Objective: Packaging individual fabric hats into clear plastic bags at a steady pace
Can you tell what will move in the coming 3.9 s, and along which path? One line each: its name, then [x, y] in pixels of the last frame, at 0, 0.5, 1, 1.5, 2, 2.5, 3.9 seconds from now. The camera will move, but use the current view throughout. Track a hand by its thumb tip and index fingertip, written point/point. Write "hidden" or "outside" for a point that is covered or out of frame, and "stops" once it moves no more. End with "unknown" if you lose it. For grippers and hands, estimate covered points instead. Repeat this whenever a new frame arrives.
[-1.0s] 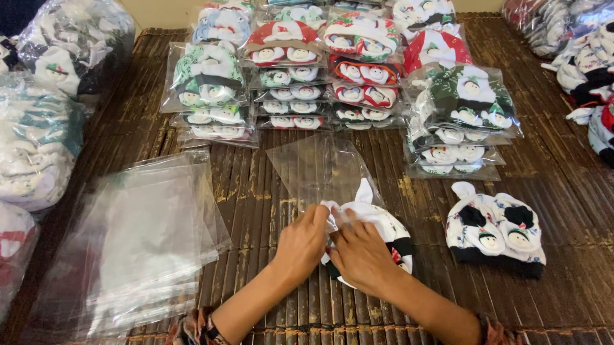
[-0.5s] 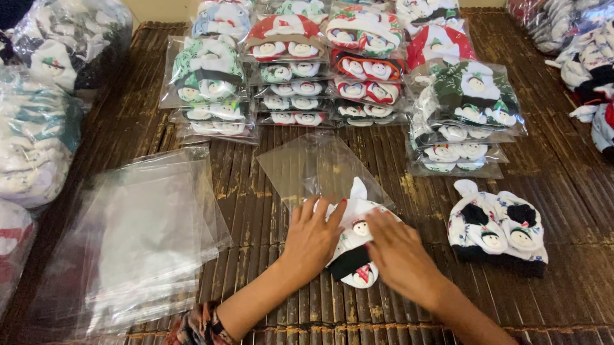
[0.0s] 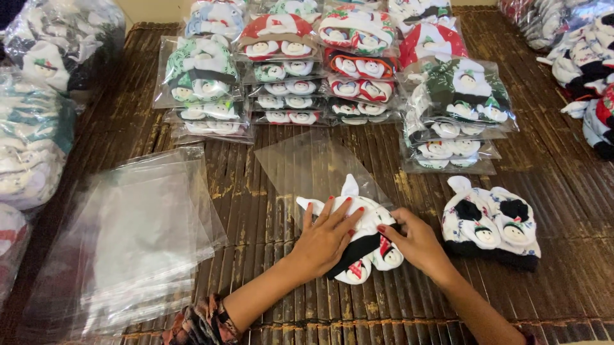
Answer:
white fabric hat with snowman booties: [353, 232] [345, 211] [338, 194] [334, 199] [331, 196] stops
left hand: [346, 234]/[362, 209] [342, 262]/[347, 215] [336, 241]/[335, 198] [325, 242]/[325, 205] [334, 225]/[338, 202] [334, 226]/[339, 202] [312, 234]/[324, 190]
right hand: [381, 231]/[384, 223] [393, 227]/[408, 194] [369, 239]/[367, 189] [374, 228]/[373, 213] [370, 225]/[371, 211] [360, 213]/[359, 208] [334, 223]/[335, 222]

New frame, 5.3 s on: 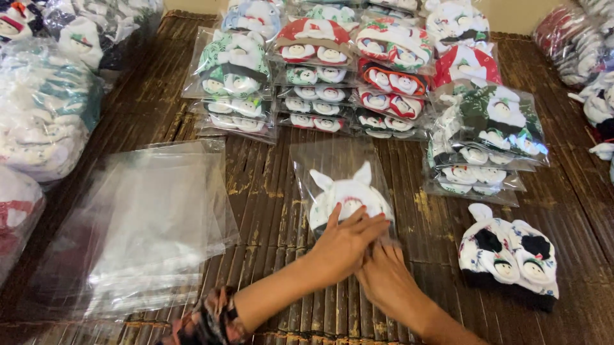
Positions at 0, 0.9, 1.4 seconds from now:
white fabric hat with snowman booties: [349, 206] [335, 173] [333, 176]
left hand: [355, 248]/[385, 222] [365, 245]/[379, 224] [296, 212]/[288, 183]
right hand: [351, 265]/[354, 244] [335, 199]/[327, 178] [388, 266]/[381, 268]

